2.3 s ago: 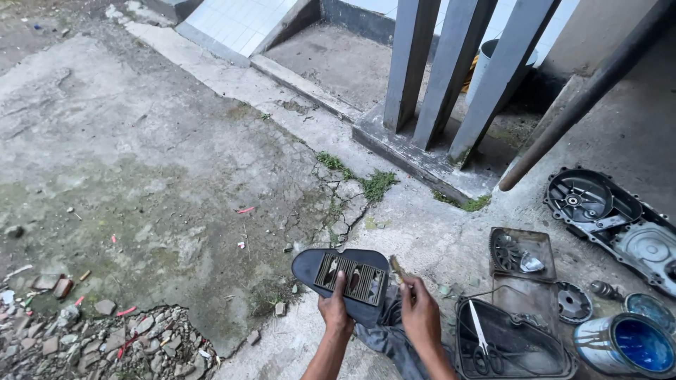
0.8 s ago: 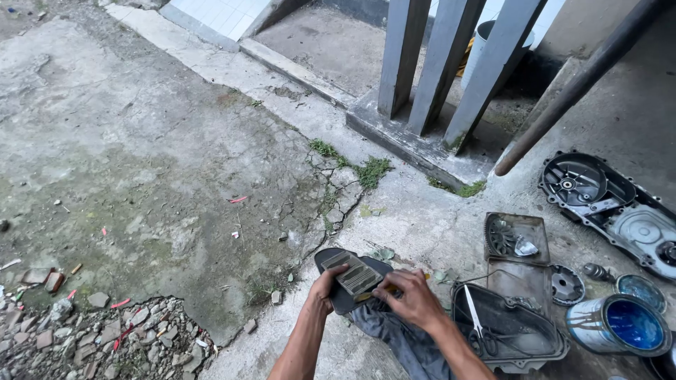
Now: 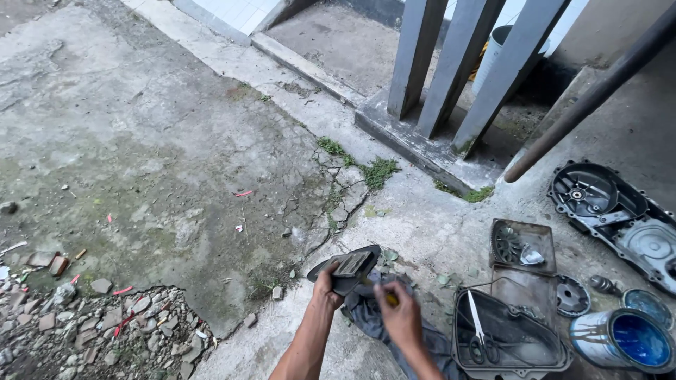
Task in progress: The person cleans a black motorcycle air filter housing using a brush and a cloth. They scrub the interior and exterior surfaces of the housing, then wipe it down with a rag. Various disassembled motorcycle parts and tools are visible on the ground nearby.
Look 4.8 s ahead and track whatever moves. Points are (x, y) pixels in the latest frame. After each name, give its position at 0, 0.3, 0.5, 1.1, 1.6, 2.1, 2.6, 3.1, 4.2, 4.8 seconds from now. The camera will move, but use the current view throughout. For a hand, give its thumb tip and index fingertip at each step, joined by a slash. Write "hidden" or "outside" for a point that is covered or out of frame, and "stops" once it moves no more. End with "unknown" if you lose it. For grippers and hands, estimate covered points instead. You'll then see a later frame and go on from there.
black pleated air filter: (348, 266) (348, 271) (351, 271) (340, 270) (360, 274) (356, 274) (366, 287) (376, 291) (371, 279) (369, 275)
small yellow-handled brush: (384, 296) (393, 280) (381, 305) (424, 274) (390, 300) (378, 318) (381, 308) (385, 282) (384, 275) (399, 275)
left hand: (335, 263)/(345, 264) (339, 268)/(347, 267) (340, 267)/(351, 268) (333, 265)/(333, 268) (342, 258)/(353, 266) (337, 261)/(351, 266) (360, 267)/(367, 277) (367, 271)/(377, 282) (353, 276)/(362, 268) (354, 277)/(361, 269)
right hand: (376, 291)/(379, 295) (385, 278)/(393, 284) (368, 304)/(374, 306) (421, 275)/(422, 272) (389, 302)/(389, 298) (376, 320)/(377, 322) (375, 311)/(376, 310) (381, 289)/(383, 292) (377, 276)/(383, 277) (392, 270)/(396, 273)

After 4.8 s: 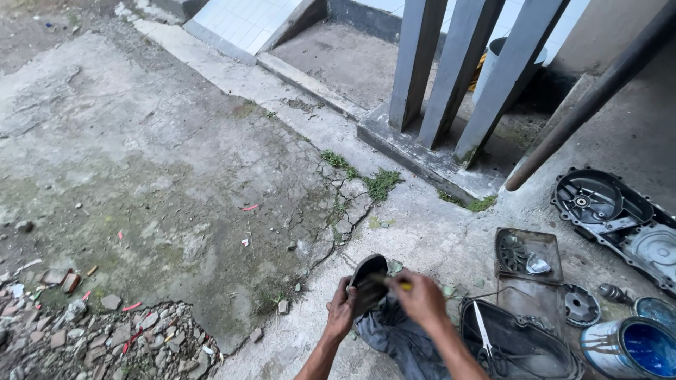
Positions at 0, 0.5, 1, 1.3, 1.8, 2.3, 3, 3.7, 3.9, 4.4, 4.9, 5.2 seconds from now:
black pleated air filter: (368, 285) (366, 285) (370, 286) (357, 294) (344, 282) (374, 291) (355, 282) (369, 290) (367, 295) (359, 289) (367, 296) (364, 291)
small yellow-handled brush: (397, 284) (396, 286) (393, 291) (418, 279) (414, 300) (416, 308) (386, 311) (402, 293) (400, 298) (396, 311) (408, 288) (401, 293)
left hand: (353, 287)/(360, 279) (353, 288)/(357, 278) (356, 285)/(361, 280) (328, 280)/(334, 279) (309, 276)/(327, 273) (333, 274)/(330, 260) (353, 285)/(351, 282) (365, 294)/(362, 289) (363, 301)/(360, 297) (356, 295)/(352, 291) (364, 302)/(359, 296) (361, 296)/(356, 292)
right hand: (390, 280)/(395, 282) (388, 281)/(393, 286) (387, 288)/(393, 288) (417, 282)/(419, 284) (408, 302)/(408, 307) (403, 293)/(401, 300) (383, 316)/(383, 318) (397, 288)/(397, 292) (398, 293)/(398, 291) (391, 310)/(393, 314) (404, 290)/(406, 289) (397, 295)/(395, 296)

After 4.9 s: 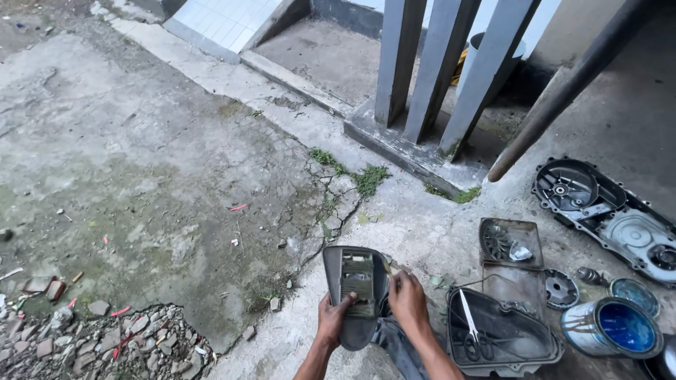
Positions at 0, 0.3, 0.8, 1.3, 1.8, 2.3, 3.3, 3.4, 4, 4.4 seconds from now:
black pleated air filter: (356, 290) (353, 285) (351, 283) (337, 278) (328, 274) (322, 266) (328, 270) (332, 271) stops
small yellow-handled brush: (396, 281) (390, 286) (382, 288) (375, 292) (371, 308) (366, 304) (378, 301) (383, 287) (366, 297) (362, 303)
left hand: (353, 296)/(348, 291) (350, 291)/(345, 287) (348, 287)/(346, 286) (338, 283)/(341, 283) (330, 277)/(331, 281) (325, 270)/(328, 269) (331, 272)/(332, 273) (334, 274)/(337, 277) stops
right hand: (393, 283)/(394, 282) (385, 289)/(384, 289) (376, 292)/(373, 291) (374, 299)/(375, 290) (371, 319)/(370, 316) (366, 313)/(364, 308) (378, 309)/(372, 300) (381, 296)/(378, 286) (364, 308)/(361, 299) (363, 314)/(360, 306)

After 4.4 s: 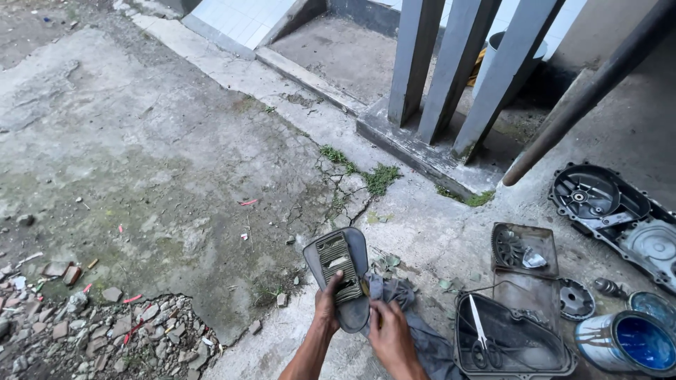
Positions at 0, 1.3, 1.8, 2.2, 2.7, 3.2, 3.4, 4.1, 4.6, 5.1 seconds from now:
black pleated air filter: (340, 273) (364, 287) (352, 287) (324, 273) (360, 284) (377, 305) (373, 301) (372, 313) (380, 310) (374, 314)
small yellow-handled brush: (372, 303) (385, 279) (385, 293) (389, 311) (402, 283) (411, 300) (399, 312) (379, 311) (388, 318) (381, 314)
left hand: (340, 275)/(347, 280) (361, 287)/(370, 289) (349, 285)/(359, 288) (321, 282)/(335, 277) (343, 285)/(299, 285) (370, 316)/(362, 302) (367, 312)/(364, 307) (369, 319)/(365, 313) (384, 323)/(373, 317) (381, 327)/(373, 319)
right hand: (373, 314)/(370, 306) (383, 293)/(381, 275) (383, 304)/(382, 289) (386, 318)/(384, 308) (402, 304)/(392, 289) (410, 296)/(406, 306) (397, 322)/(402, 307) (376, 312)/(377, 301) (385, 306)/(384, 300) (378, 308)/(377, 298)

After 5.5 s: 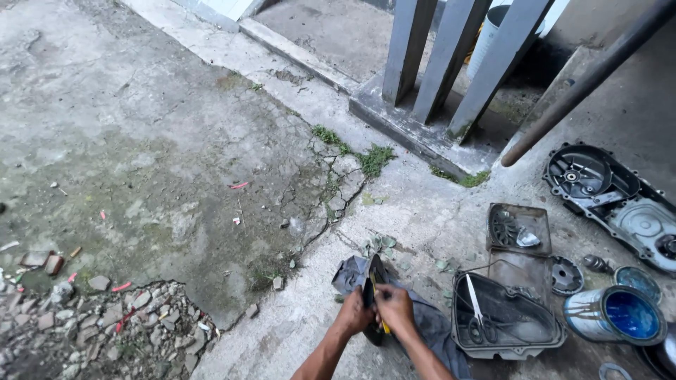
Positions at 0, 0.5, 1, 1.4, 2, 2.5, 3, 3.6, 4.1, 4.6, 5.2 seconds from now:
black pleated air filter: (373, 297) (375, 296) (368, 300) (362, 305) (364, 314) (371, 311) (368, 312) (370, 313) (362, 316) (359, 320) (359, 320)
small yellow-handled brush: (379, 306) (381, 306) (374, 295) (391, 295) (393, 278) (411, 275) (403, 280) (403, 278) (417, 283) (400, 286) (397, 290)
left hand: (375, 307)/(373, 303) (378, 307)/(376, 304) (371, 305)/(364, 301) (359, 310)/(348, 293) (353, 311)/(356, 286) (357, 314)/(356, 283) (353, 310)/(355, 283) (355, 314)/(354, 284) (352, 317)/(342, 290) (352, 318)/(341, 294) (349, 321)/(339, 301)
right hand: (377, 295)/(373, 289) (379, 294)/(375, 287) (373, 285)/(368, 282) (396, 302)/(392, 295) (387, 284)/(380, 276) (401, 283)/(401, 280) (393, 288)/(391, 284) (396, 287)/(392, 281) (402, 282)/(404, 280) (390, 286)/(388, 285) (388, 285)/(392, 287)

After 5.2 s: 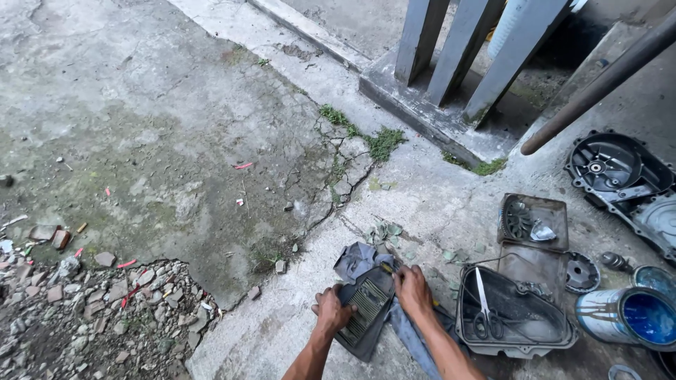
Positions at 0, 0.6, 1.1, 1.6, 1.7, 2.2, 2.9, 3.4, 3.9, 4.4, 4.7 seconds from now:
black pleated air filter: (364, 309) (371, 265) (375, 242) (371, 275) (369, 278) (358, 275) (346, 270) (353, 272) (351, 267) (355, 258) (358, 253)
small yellow-handled brush: (405, 281) (389, 231) (405, 179) (405, 229) (402, 230) (413, 233) (432, 225) (407, 227) (407, 227) (409, 219) (406, 215)
left hand: (354, 309)/(345, 288) (377, 268)/(368, 242) (397, 218)/(379, 219) (397, 257)/(379, 255) (394, 256)/(376, 255) (382, 265)/(368, 254) (371, 264)/(360, 250) (374, 259)/(360, 247) (376, 252)/(361, 243) (375, 243)/(360, 238) (375, 239)/(361, 234)
right hand: (396, 275)/(400, 277) (382, 236)/(383, 233) (406, 183)/(406, 180) (402, 231)/(404, 230) (399, 233)/(401, 231) (400, 233)/(403, 232) (419, 223)/(420, 225) (394, 226)/(398, 225) (398, 224)/(405, 226) (404, 219)/(411, 222) (402, 214)/(408, 218)

